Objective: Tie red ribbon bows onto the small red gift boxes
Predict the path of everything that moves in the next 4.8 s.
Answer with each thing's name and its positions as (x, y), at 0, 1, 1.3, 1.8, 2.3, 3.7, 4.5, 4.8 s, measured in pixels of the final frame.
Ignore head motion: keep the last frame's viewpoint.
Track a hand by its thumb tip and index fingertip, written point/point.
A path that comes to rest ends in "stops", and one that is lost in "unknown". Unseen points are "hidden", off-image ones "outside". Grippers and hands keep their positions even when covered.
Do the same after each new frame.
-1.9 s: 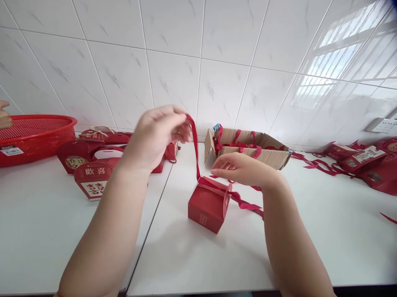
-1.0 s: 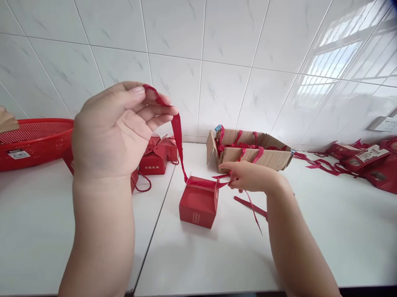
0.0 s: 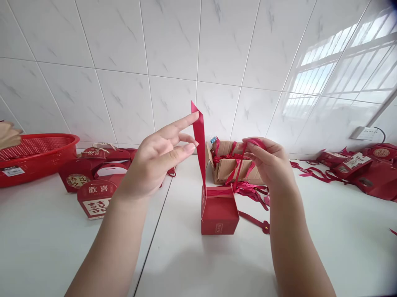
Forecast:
small red gift box: (219, 211) (213, 215) (213, 215) (214, 217) (209, 219) stops
red satin ribbon: (204, 181) (203, 176) (204, 175) (201, 177) (200, 175) (202, 172) (229, 148) (235, 154)
left hand: (193, 143)/(193, 125) (207, 133)/(204, 129) (216, 139)/(210, 128) (212, 135)/(213, 128) (209, 126)/(206, 125) (212, 126)/(206, 124) (236, 145)/(220, 141) (233, 152)/(228, 151)
right hand: (248, 144)/(244, 143) (246, 139)/(244, 143) (246, 139)/(244, 143) (246, 138)/(243, 143) (243, 136)/(241, 141) (235, 138)/(234, 144) (235, 141)/(223, 155) (241, 136)/(226, 151)

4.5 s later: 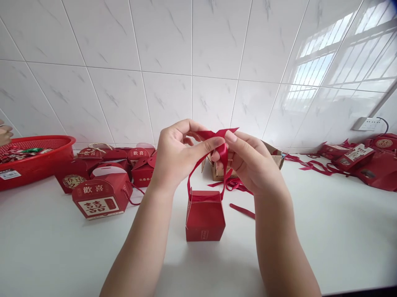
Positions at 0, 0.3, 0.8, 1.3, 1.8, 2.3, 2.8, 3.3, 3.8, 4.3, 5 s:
small red gift box: (205, 217) (205, 217) (205, 217) (205, 217) (205, 217) (205, 217) (205, 217) (209, 266) (207, 258) (204, 248) (205, 244)
red satin ribbon: (220, 142) (227, 148) (218, 153) (213, 151) (213, 147) (211, 162) (206, 186) (207, 196) (205, 195) stops
left hand: (227, 138)/(211, 135) (224, 146)/(219, 146) (205, 155)/(208, 155) (209, 142)/(214, 136) (205, 142)/(208, 144) (179, 157)/(180, 159) (153, 174)/(157, 173) (140, 189)/(144, 188) (139, 197)/(140, 198) (135, 204)/(136, 204) (136, 213)/(137, 214)
right hand: (225, 134)/(215, 150) (231, 128)/(218, 146) (226, 147)/(218, 153) (224, 147)/(214, 149) (226, 147)/(218, 145) (245, 157)/(241, 161) (264, 180)/(258, 180) (273, 195)/(265, 195) (274, 202)/(267, 201) (273, 209)/(269, 211) (274, 220)/(270, 226)

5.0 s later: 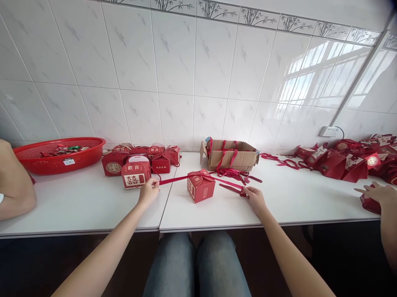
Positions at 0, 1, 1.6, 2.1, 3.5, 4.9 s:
small red gift box: (201, 186) (201, 187) (202, 186) (203, 187) (212, 188) (205, 187)
red satin ribbon: (201, 174) (201, 175) (202, 175) (204, 176) (217, 169) (206, 172)
left hand: (158, 184)/(158, 184) (157, 189)/(158, 188) (158, 188)/(159, 188) (195, 182)/(191, 172) (214, 171)/(215, 169) (202, 173)/(196, 172)
right hand: (243, 185)/(242, 192) (246, 186)/(246, 191) (246, 186)/(246, 193) (223, 173)/(223, 173) (221, 170)/(219, 171) (208, 172)/(204, 173)

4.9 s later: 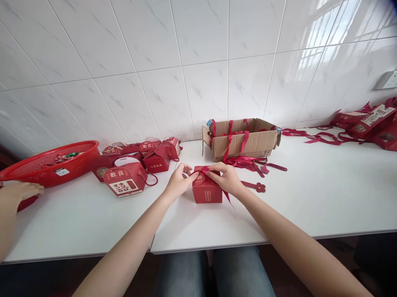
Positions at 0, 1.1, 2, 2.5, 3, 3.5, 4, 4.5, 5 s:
small red gift box: (207, 188) (201, 183) (200, 186) (199, 187) (199, 188) (199, 188) (199, 191) (198, 191) (196, 192)
red satin ribbon: (205, 171) (206, 170) (204, 172) (202, 172) (202, 174) (203, 175) (202, 175) stops
left hand: (200, 173)/(193, 171) (203, 166)/(200, 168) (199, 164)/(199, 168) (200, 172)/(197, 172) (201, 172)/(198, 172) (198, 173)/(197, 163) (199, 173)/(197, 168) (199, 172)/(196, 160) (199, 177)/(197, 178)
right hand: (207, 171)/(202, 172) (206, 168)/(205, 170) (201, 169)/(208, 164) (202, 170)/(204, 167) (205, 171)/(202, 172) (200, 177)/(204, 178) (201, 176)/(203, 178) (200, 175)/(201, 182) (198, 174)/(196, 180)

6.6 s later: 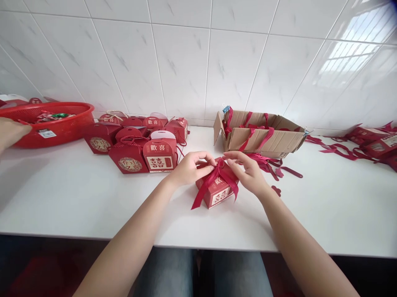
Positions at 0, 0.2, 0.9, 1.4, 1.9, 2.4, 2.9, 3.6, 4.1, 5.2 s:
left hand: (214, 167)/(215, 168) (216, 169)/(217, 170) (214, 165)/(215, 165) (213, 171)/(219, 168) (214, 171)/(220, 167) (211, 165)/(216, 167) (208, 166)/(212, 167) (206, 166)/(209, 166) (204, 165)/(208, 161) (210, 160)/(210, 162)
right hand: (229, 162)/(224, 158) (223, 169)/(221, 161) (233, 171)/(213, 176) (233, 171)/(213, 177) (233, 172)/(213, 179) (232, 172)/(212, 181) (224, 174)/(218, 167) (230, 173)/(214, 172) (229, 176)/(224, 169) (226, 175)/(215, 171)

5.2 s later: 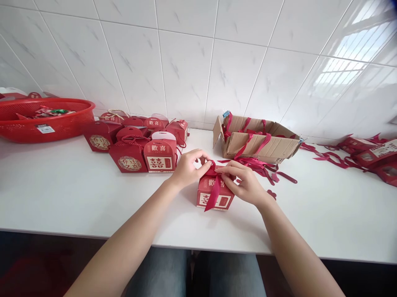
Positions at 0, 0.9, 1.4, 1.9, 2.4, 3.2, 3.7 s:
red satin ribbon: (215, 172) (215, 175) (217, 174) (219, 176) (218, 175) (221, 173) (224, 173)
left hand: (209, 162)/(209, 164) (209, 163)/(208, 166) (211, 165)/(209, 165) (217, 174)/(213, 175) (213, 174)/(210, 177) (219, 165)/(216, 167) (224, 172)/(221, 170)
right hand: (225, 177)/(214, 172) (230, 179)/(211, 182) (226, 174)/(215, 169) (228, 176)/(213, 172) (227, 176)/(213, 171) (232, 172)/(230, 170) (228, 166)/(228, 162)

